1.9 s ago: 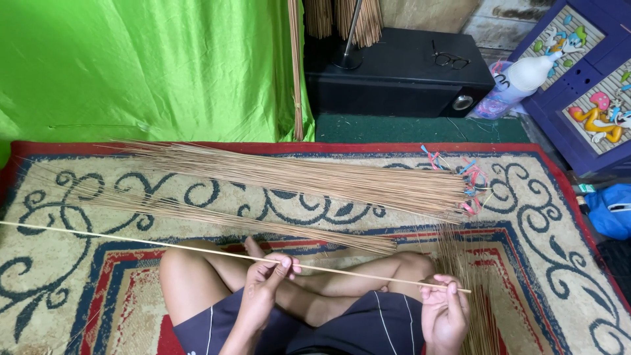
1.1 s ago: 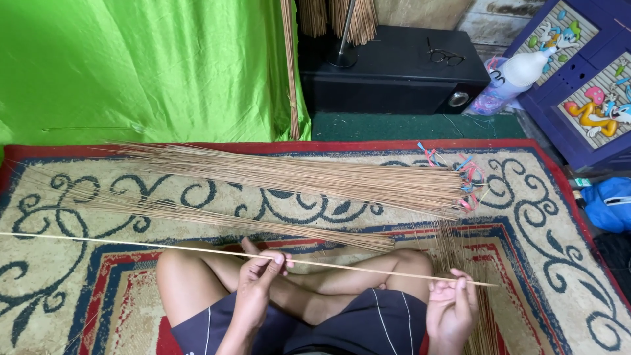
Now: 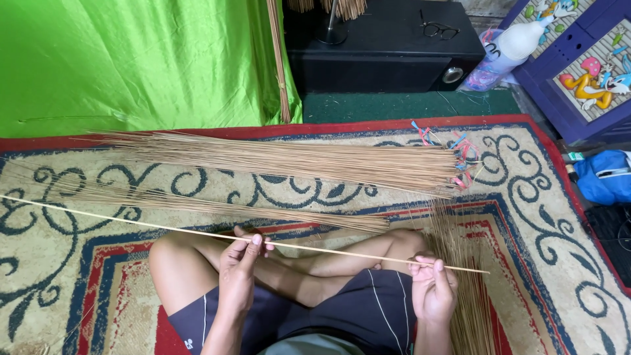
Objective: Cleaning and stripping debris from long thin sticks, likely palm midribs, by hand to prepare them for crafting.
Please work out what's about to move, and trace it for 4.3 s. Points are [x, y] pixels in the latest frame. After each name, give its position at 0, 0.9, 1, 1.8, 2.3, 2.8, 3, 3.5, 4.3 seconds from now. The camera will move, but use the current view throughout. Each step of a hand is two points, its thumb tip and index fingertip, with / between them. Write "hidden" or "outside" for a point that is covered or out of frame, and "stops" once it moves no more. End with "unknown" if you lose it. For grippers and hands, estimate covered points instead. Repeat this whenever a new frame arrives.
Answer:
thin palm midrib stick: [227, 237] [231, 242] [243, 241] [265, 246] [279, 249] [327, 252] [333, 253] [347, 256] [344, 252]
left hand: [257, 239]/[269, 240] [265, 242]/[278, 241] [262, 243]/[274, 242] [257, 243]/[269, 239] [265, 243]/[279, 243] [265, 244]/[278, 244] [273, 245]/[285, 246] [286, 249]/[296, 246] [272, 244]/[287, 243]
right hand: [438, 263]/[424, 257] [441, 259]/[428, 253] [452, 259]/[438, 255] [453, 261]/[439, 259] [448, 259]/[434, 255] [465, 256]/[452, 256] [434, 255]/[424, 252] [430, 253]/[418, 249] [446, 256]/[434, 257]

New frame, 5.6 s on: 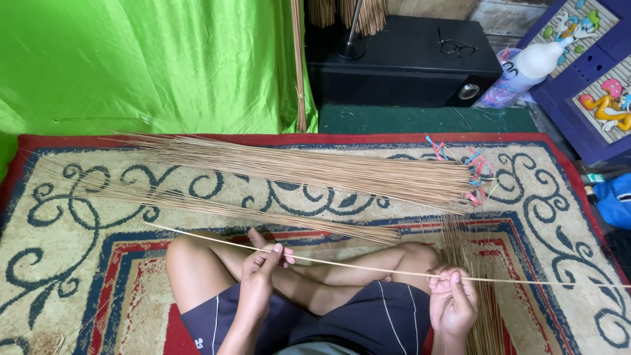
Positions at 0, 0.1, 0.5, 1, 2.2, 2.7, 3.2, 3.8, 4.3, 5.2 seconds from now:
thin palm midrib stick: [404, 273] [404, 275] [401, 277] [385, 269] [283, 257] [280, 256] [267, 253] [255, 252] [287, 255] [265, 252]
left hand: [275, 247]/[291, 252] [281, 251]/[297, 257] [261, 244]/[272, 243] [238, 235]/[248, 232] [276, 254]/[284, 255] [274, 251]/[284, 252] [268, 253]/[276, 253] [264, 252]/[273, 256] [272, 254]/[284, 252] [268, 251]/[278, 250]
right hand: [456, 275]/[444, 273] [457, 276]/[446, 275] [463, 278]/[452, 280] [476, 279]/[464, 276] [456, 283]/[447, 277] [462, 278]/[452, 274] [458, 284]/[449, 280] [462, 280]/[452, 278] [475, 277]/[467, 270] [475, 282]/[463, 276]

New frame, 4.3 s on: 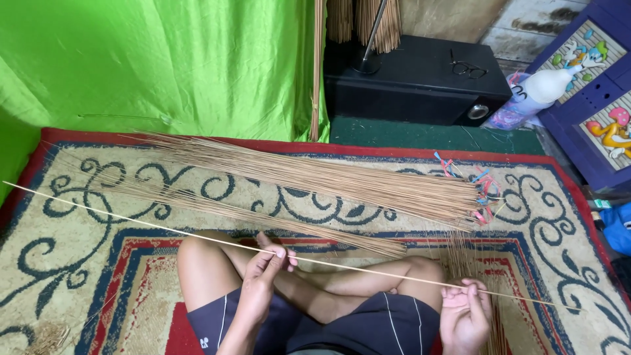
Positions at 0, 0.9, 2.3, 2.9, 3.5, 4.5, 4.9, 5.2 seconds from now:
thin palm midrib stick: [294, 257] [272, 253] [234, 243] [233, 243] [233, 244] [212, 212] [209, 215] [204, 231]
left hand: [279, 255]/[291, 254] [276, 252]/[285, 252] [274, 252]/[281, 251] [262, 250]/[270, 247] [263, 252]/[269, 246] [350, 269]/[355, 261] [382, 285]/[385, 283] [364, 283]/[368, 284]
right hand: [477, 289]/[469, 281] [477, 294]/[465, 288] [480, 298]/[467, 286] [466, 293]/[461, 285] [463, 293]/[458, 284] [426, 293]/[416, 284] [422, 297]/[413, 289] [429, 297]/[419, 289]

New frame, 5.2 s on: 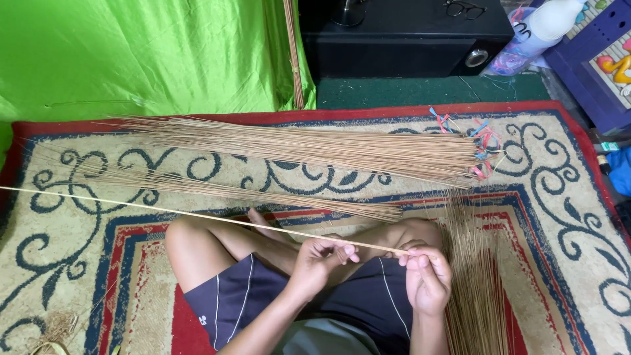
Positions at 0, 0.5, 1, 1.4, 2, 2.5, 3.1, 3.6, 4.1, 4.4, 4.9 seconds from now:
thin palm midrib stick: [182, 213] [205, 181] [212, 203] [209, 209] [198, 190] [215, 181] hidden hidden hidden hidden hidden
left hand: [354, 251]/[359, 253] [245, 216]/[251, 214] [260, 217]/[270, 213] [263, 224]/[267, 226] [256, 200]/[262, 198] [276, 187]/[279, 190] [290, 191]/[291, 197] [291, 190]/[292, 195] [290, 176]/[294, 182] [294, 168]/[292, 166] [285, 159]/[286, 161]
right hand: [422, 260]/[412, 253] [475, 263]/[468, 253] [472, 262]/[469, 248] [465, 262]/[457, 254] [441, 235]/[439, 225] [395, 202]/[392, 197] [393, 200]/[396, 203] [393, 197]/[395, 198] [383, 197]/[391, 193] [376, 179]/[382, 169] [369, 172]/[372, 161]

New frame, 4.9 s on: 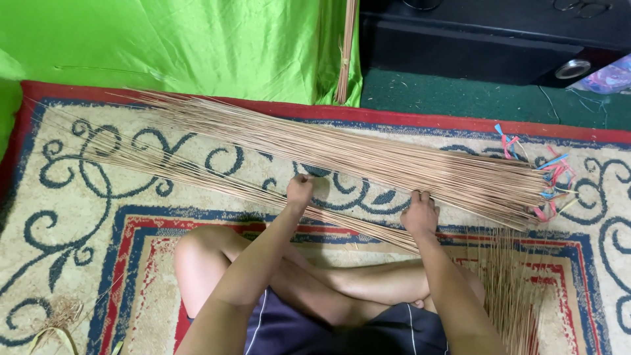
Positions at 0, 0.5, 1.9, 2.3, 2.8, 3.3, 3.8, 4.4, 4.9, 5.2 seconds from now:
thin palm midrib stick: [330, 175] [331, 176] [278, 261] [322, 306] [325, 333] [322, 337] [340, 350] [291, 343] [284, 337] [279, 338]
left hand: [313, 180]/[314, 181] [305, 177]/[311, 182] [291, 265]/[301, 262] [290, 314]/[301, 314] [281, 334]/[291, 336] [291, 344]/[296, 344] [285, 340]/[297, 348] [257, 337]/[267, 340] [246, 331]/[253, 330] [265, 344]/[272, 336]
right hand: [407, 209]/[413, 196] [406, 208]/[413, 198] [426, 309]/[438, 304] [453, 354]/[446, 336] outside outside outside outside outside outside

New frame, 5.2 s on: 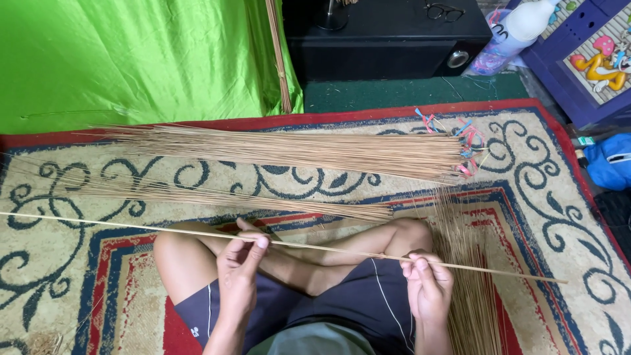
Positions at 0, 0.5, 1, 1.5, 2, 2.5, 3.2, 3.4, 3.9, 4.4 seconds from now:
thin palm midrib stick: [271, 242] [267, 246] [279, 241] [285, 243] [316, 247] [334, 260] [306, 215] [283, 220] [261, 237] [252, 239]
left hand: [260, 240]/[265, 237] [304, 254]/[306, 244] [295, 251]/[296, 236] [288, 249]/[296, 244] [288, 247]/[295, 247] [286, 245]/[294, 250] [276, 242]/[278, 233] [277, 238]/[278, 263] [288, 252]/[295, 247] [284, 252]/[291, 256]
right hand: [419, 264]/[412, 256] [401, 266]/[395, 258] [434, 263]/[429, 254] [436, 269]/[430, 258] [442, 277]/[434, 269] [433, 296]/[424, 291] [445, 286]/[440, 276] [448, 286]/[443, 277] [451, 287]/[443, 279] [447, 291]/[438, 282]

